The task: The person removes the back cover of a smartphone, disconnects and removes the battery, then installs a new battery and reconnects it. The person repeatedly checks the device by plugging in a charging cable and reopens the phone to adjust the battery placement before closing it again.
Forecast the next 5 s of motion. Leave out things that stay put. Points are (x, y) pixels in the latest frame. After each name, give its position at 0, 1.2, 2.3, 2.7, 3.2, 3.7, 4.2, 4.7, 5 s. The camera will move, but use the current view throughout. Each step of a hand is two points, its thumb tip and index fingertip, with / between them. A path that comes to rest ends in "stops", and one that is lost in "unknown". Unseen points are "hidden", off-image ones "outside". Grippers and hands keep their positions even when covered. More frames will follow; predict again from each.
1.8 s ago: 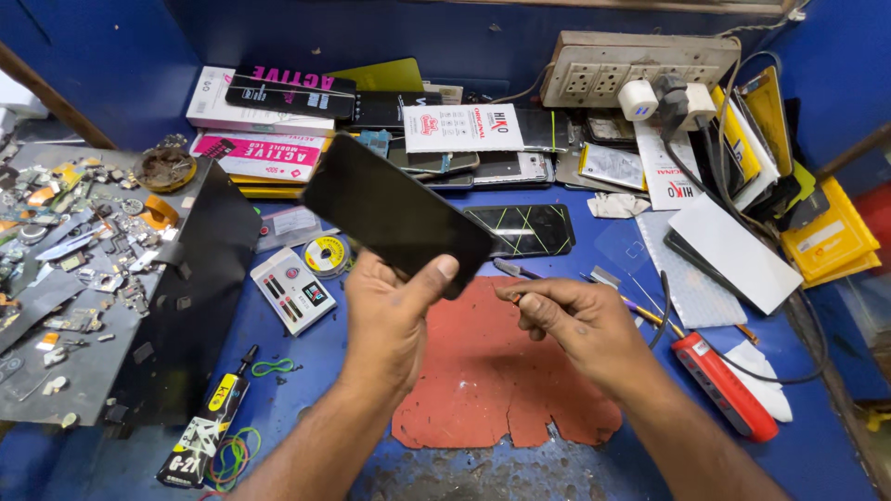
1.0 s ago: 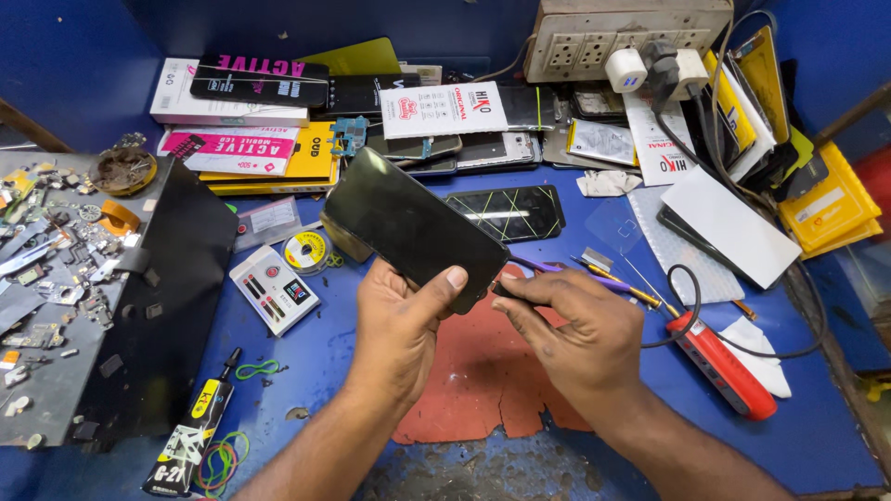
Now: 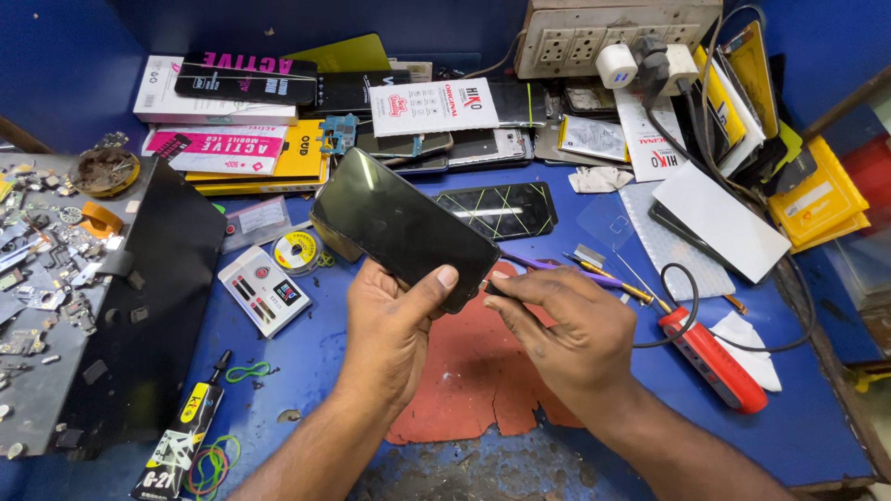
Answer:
black smartphone with open back: (406, 228) (392, 222) (335, 199) (343, 201) (369, 204) (374, 208) (381, 210) (435, 208) (459, 222)
black charging cable: (649, 344) (644, 337) (557, 338) stops
left hand: (447, 273)/(431, 235) (449, 268)/(430, 243) (412, 246)/(391, 218) (423, 249)/(403, 229) (435, 255)/(411, 228) (440, 261)/(416, 231) (446, 262)/(423, 235) (475, 271)/(464, 240) (486, 287)/(469, 239)
right hand: (493, 301)/(504, 281) (498, 297)/(489, 287) (745, 159)/(727, 158) (737, 291)/(746, 268) (652, 342)/(652, 312) (695, 390)/(693, 365) (705, 361)/(706, 343) (529, 255)/(517, 210) (498, 278)/(488, 248)

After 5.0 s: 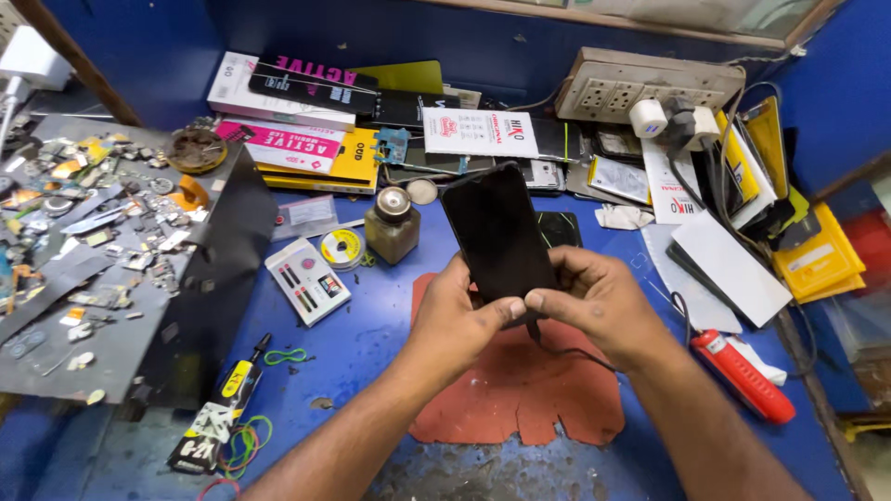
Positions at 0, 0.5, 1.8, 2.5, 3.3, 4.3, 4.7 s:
black smartphone with open back: (500, 241) (466, 272) (526, 280) stops
black charging cable: (599, 360) (660, 361) hidden hidden hidden hidden hidden
left hand: (520, 303)/(507, 258) (505, 289)/(488, 226) (446, 246)/(482, 281) (445, 248)/(485, 281) (443, 250)/(483, 283) (445, 250)/(483, 281) (469, 262)/(489, 288)
right hand: (532, 296)/(523, 268) (505, 332)/(508, 295) (556, 319)/(571, 265) (558, 328)/(569, 268) (556, 328)/(571, 273) stops

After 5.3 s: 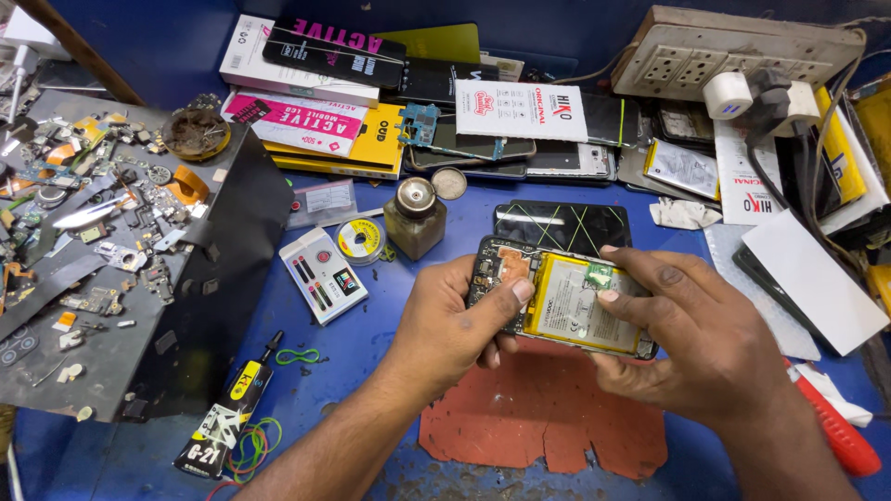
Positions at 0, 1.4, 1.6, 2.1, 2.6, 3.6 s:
left hand: (523, 282)/(531, 291) (526, 290)/(528, 289) (527, 291)/(528, 289) (525, 291)/(529, 291) (505, 274)/(528, 290) (513, 295)/(528, 291)

